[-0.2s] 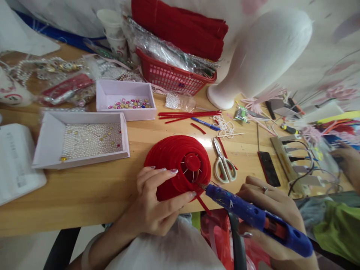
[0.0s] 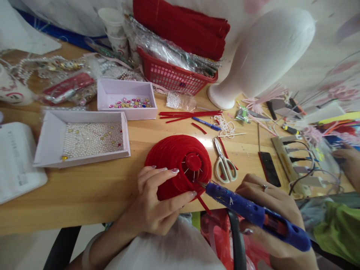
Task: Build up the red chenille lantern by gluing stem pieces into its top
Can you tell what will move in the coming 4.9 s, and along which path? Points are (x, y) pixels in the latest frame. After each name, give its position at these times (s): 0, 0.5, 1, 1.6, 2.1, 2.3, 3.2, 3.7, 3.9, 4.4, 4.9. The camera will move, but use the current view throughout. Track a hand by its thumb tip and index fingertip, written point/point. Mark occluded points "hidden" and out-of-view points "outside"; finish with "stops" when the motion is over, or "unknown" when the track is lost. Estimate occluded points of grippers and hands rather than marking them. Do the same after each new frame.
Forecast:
blue hot glue gun: (256, 214) (257, 210) (277, 207) (256, 163) (282, 179) stops
red chenille lantern: (178, 168) (178, 168) (178, 168) (183, 171) (186, 176) (186, 180) (193, 176) (193, 175) (194, 174) stops
left hand: (173, 198)/(191, 194) (173, 198)/(192, 194) (172, 198)/(191, 194) (169, 193)/(189, 191) (171, 189)/(190, 190) (174, 188)/(182, 177) (179, 179)/(186, 136) (179, 177)/(180, 139) (183, 181)/(181, 141) (183, 170)/(197, 166) (182, 170)/(195, 168)
right hand: (243, 228)/(239, 212) (240, 220)/(239, 208) (265, 223)/(246, 202) (254, 161)/(250, 160) (259, 230)/(266, 207) (216, 227)/(224, 200) (226, 163)/(211, 167) (221, 159)/(208, 168) (217, 161)/(205, 170) (218, 161)/(205, 169) (221, 153)/(212, 157)

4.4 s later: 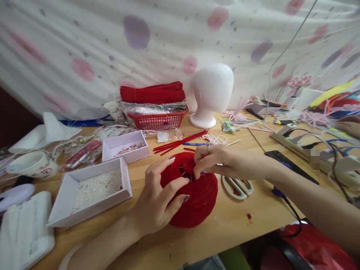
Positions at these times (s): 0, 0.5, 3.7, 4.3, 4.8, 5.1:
left hand: (177, 190)/(186, 180) (177, 190)/(186, 183) (151, 192)/(167, 184) (175, 183)/(181, 183) (171, 186)/(180, 185) (169, 190)/(181, 184)
right hand: (200, 168)/(195, 181) (202, 160)/(196, 167) (206, 177)/(179, 183) (194, 178)/(194, 180) (293, 195)/(290, 189) (281, 189)/(276, 189)

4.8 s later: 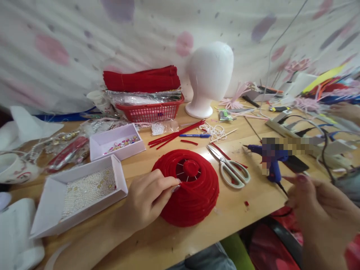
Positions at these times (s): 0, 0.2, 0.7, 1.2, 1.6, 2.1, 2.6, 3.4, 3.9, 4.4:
blue hot glue gun: (272, 157) (272, 157) (278, 153) (264, 164) (236, 187) (240, 184) (253, 186) (255, 184) (251, 183) (252, 180)
red chenille lantern: (186, 187) (186, 187) (183, 187) stops
left hand: (170, 185)/(180, 182) (168, 188)/(181, 182) (163, 191)/(179, 182) (162, 195)/(179, 184) stops
right hand: (291, 183)/(289, 177) (279, 177)/(274, 177) (265, 155)/(269, 160) unknown

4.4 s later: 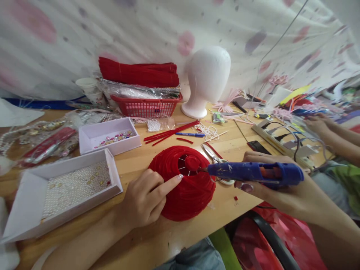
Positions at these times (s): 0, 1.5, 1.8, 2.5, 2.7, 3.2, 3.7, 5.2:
blue hot glue gun: (254, 173) (255, 148) (251, 154) stops
red chenille lantern: (182, 183) (183, 186) (183, 186) (184, 185) (186, 185) (188, 178) (189, 174) (197, 187)
left hand: (161, 188)/(180, 178) (161, 187)/(182, 177) (160, 187)/(182, 177) (162, 185)/(184, 174) (163, 187)/(185, 175) (166, 183)/(187, 172) (167, 179)/(186, 172) (168, 180)/(186, 170)
right hand: (237, 182)/(241, 185) (243, 146)/(246, 152) unknown

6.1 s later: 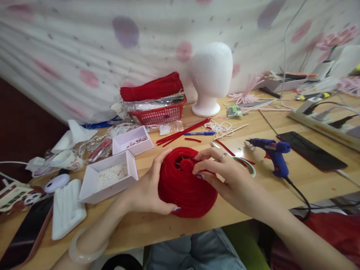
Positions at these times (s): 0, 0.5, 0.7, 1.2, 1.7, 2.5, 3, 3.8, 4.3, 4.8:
blue hot glue gun: (273, 150) (273, 150) (273, 150) (273, 150) (273, 150) (273, 150) (273, 150) (271, 147) (238, 170) (235, 168)
red chenille lantern: (187, 182) (186, 182) (186, 182) (185, 182) (183, 184) (181, 191) (183, 189) (187, 187) stops
left hand: (176, 204)/(170, 150) (178, 196)/(176, 157) (177, 189)/(178, 164) (173, 173)/(182, 174) (172, 178)/(179, 173) (175, 174)/(182, 172) (184, 173)/(188, 178) (180, 170)/(183, 171) (181, 172)/(171, 156) (181, 172)/(171, 156)
right hand: (205, 168)/(195, 174) (206, 167)/(193, 176) (207, 167)/(191, 175) (201, 168)/(189, 172) (205, 167)/(194, 174) (201, 171)/(195, 178) (203, 171)/(200, 174) (261, 152)/(260, 152) (231, 183)/(232, 173) (230, 183)/(221, 162)

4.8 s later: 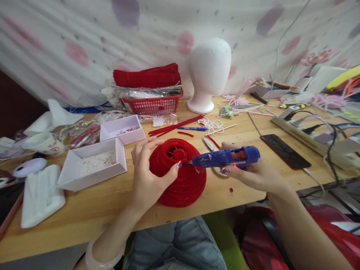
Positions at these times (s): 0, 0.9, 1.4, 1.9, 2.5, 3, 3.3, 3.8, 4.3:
blue hot glue gun: (225, 157) (253, 150) (275, 140) (261, 147) stops
red chenille lantern: (177, 173) (178, 173) (181, 171) (180, 171) (177, 168) (174, 168) (175, 167) (176, 167) (170, 167)
left hand: (173, 160)/(165, 143) (176, 161)/(166, 142) (175, 162)/(167, 140) (174, 163)/(165, 143) (174, 170)/(167, 147) (167, 165)/(170, 161) (165, 167)/(170, 159) (165, 168)/(166, 158) (159, 159)/(152, 160)
right hand: (219, 170)/(212, 153) (246, 159)/(236, 150) (261, 141)/(261, 146) (260, 169)/(269, 151) (192, 167)/(188, 165) (189, 166)/(188, 166) (192, 168)/(187, 165) (188, 185)/(187, 166) (194, 175)/(188, 164)

